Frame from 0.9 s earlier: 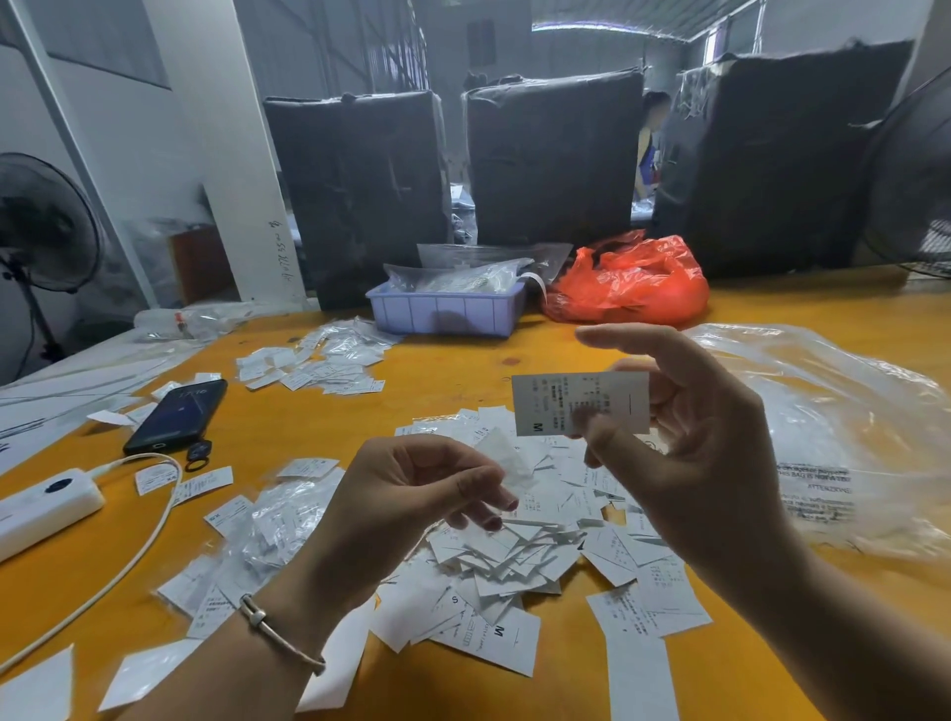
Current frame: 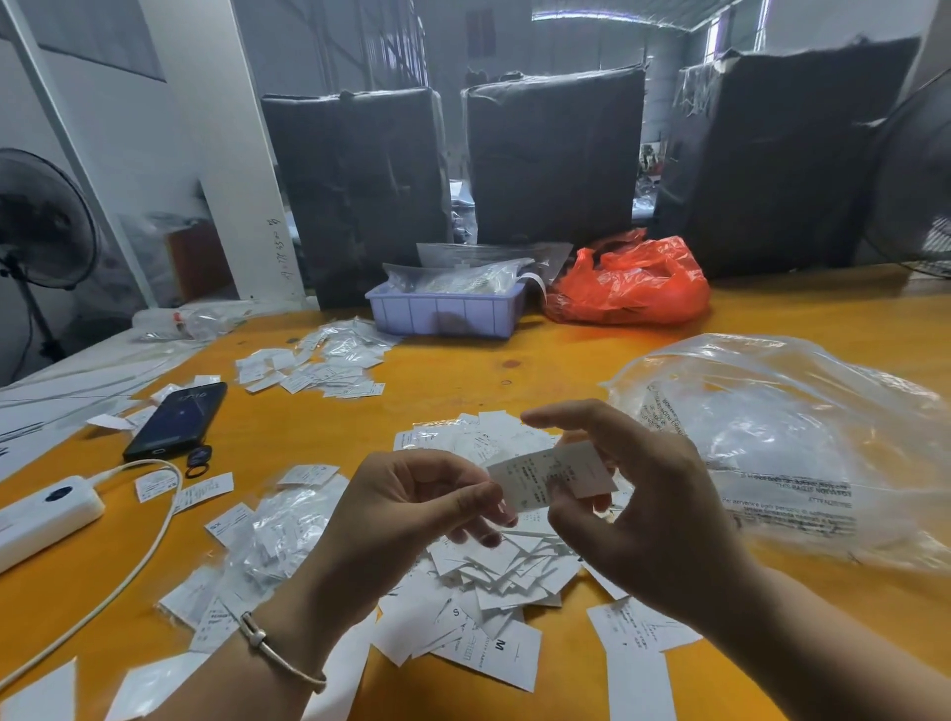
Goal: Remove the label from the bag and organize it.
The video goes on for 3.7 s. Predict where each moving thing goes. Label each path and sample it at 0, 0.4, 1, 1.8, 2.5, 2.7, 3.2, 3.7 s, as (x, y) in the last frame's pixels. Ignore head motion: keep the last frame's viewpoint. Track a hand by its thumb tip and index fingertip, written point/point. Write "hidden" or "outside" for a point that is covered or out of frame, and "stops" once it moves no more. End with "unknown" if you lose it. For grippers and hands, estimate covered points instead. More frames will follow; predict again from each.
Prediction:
white printed size M label: (550, 474) (524, 480) (485, 478) (473, 530) (500, 546) (502, 548) (332, 522) hidden
small clear plastic pouch: (501, 485) (502, 492) (485, 480) (473, 527) (500, 541) (502, 543) (333, 519) hidden
left hand: (502, 484)/(506, 494) (510, 485)/(513, 490) (498, 474)/(498, 479) (499, 490)/(505, 494) (491, 503)/(499, 487) (488, 498)/(492, 495) (333, 464)/(333, 472) (336, 484)/(335, 489)
right hand: (546, 486)/(513, 423) (531, 463)/(531, 355) (530, 475)/(535, 458) (503, 508)/(515, 495) (512, 502)/(519, 517) (511, 495)/(516, 515) (522, 487)/(522, 513) (524, 497)/(530, 520)

